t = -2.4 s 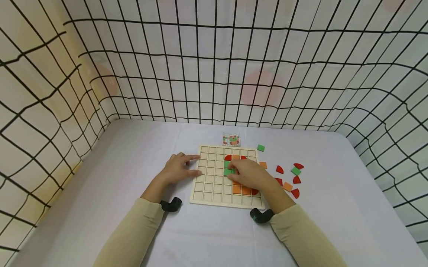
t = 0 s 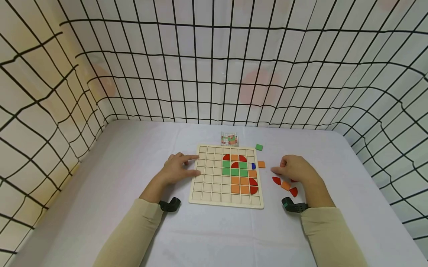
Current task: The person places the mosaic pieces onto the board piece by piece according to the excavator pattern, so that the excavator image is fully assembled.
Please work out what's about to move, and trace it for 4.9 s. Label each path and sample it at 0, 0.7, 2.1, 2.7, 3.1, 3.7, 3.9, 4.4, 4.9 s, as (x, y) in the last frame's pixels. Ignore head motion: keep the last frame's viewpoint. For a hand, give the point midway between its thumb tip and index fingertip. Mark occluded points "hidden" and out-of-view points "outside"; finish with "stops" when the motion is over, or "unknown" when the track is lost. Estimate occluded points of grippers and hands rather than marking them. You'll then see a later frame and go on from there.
red quarter-circle tile: hidden (273, 170) (265, 166) (238, 172) (227, 179) stops
right hand: (279, 171) (277, 175) (270, 169) (243, 174) (231, 181) (239, 174) (253, 169) (276, 178) (276, 179)

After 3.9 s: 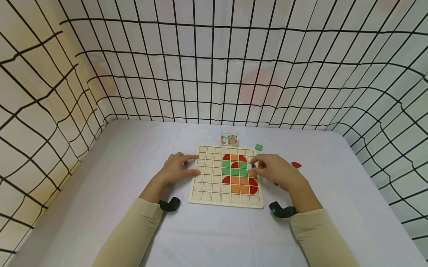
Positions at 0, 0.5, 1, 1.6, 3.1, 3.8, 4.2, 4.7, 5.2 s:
red quarter-circle tile: (276, 180) (276, 179) (271, 177) (256, 174) (226, 188) stops
orange square tile: (261, 164) (261, 164) (261, 164) (261, 164) (261, 164) (261, 164) (261, 164) (257, 161) (238, 163)
right hand: (253, 169) (276, 178) (276, 179) (260, 177) (236, 182) (264, 165) (266, 165) (260, 163) (241, 166)

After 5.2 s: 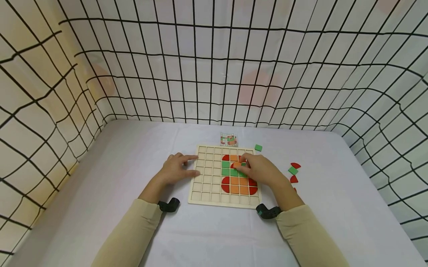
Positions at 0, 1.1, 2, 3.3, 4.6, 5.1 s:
orange square tile: (237, 164) (217, 164) stops
green square tile: (258, 148) (258, 148) hidden (255, 148) (208, 163) (208, 163)
right hand: (241, 167) (220, 165) (254, 145) (260, 149) (214, 163) (213, 163)

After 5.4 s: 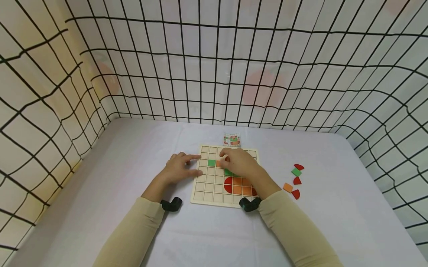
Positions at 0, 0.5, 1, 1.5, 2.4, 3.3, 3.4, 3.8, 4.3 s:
red quarter-circle tile: (299, 167) (299, 167) (298, 167) (297, 166) (294, 165) (279, 162) (274, 161) (256, 159) (231, 159)
right hand: (223, 160) (257, 157) (294, 163) (302, 168) (295, 167) (282, 164) (278, 164) (260, 161) (234, 162)

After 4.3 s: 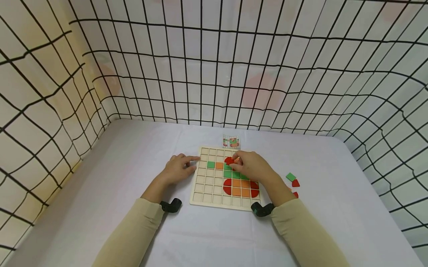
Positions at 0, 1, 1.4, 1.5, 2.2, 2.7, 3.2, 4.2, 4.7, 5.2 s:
red quarter-circle tile: (230, 161) (203, 163) stops
green square tile: (291, 177) (291, 177) (291, 177) (291, 177) (291, 177) (291, 177) (291, 176) (281, 172) (253, 169) (227, 169)
right hand: (234, 164) (206, 164) (207, 163) (207, 163) (239, 162) (272, 167) (293, 179) (283, 175) (257, 173) (231, 172)

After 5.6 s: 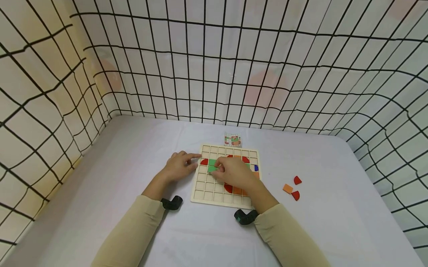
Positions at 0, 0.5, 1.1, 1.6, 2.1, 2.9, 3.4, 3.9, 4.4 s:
green square tile: (212, 169) (206, 169) stops
orange square tile: (288, 188) (288, 188) (288, 188) (288, 188) (287, 188) (287, 188) (285, 187) (270, 182) (240, 178)
right hand: (216, 171) (209, 169) (205, 169) (225, 169) (266, 175) (293, 192) (290, 192) (277, 185) (245, 181)

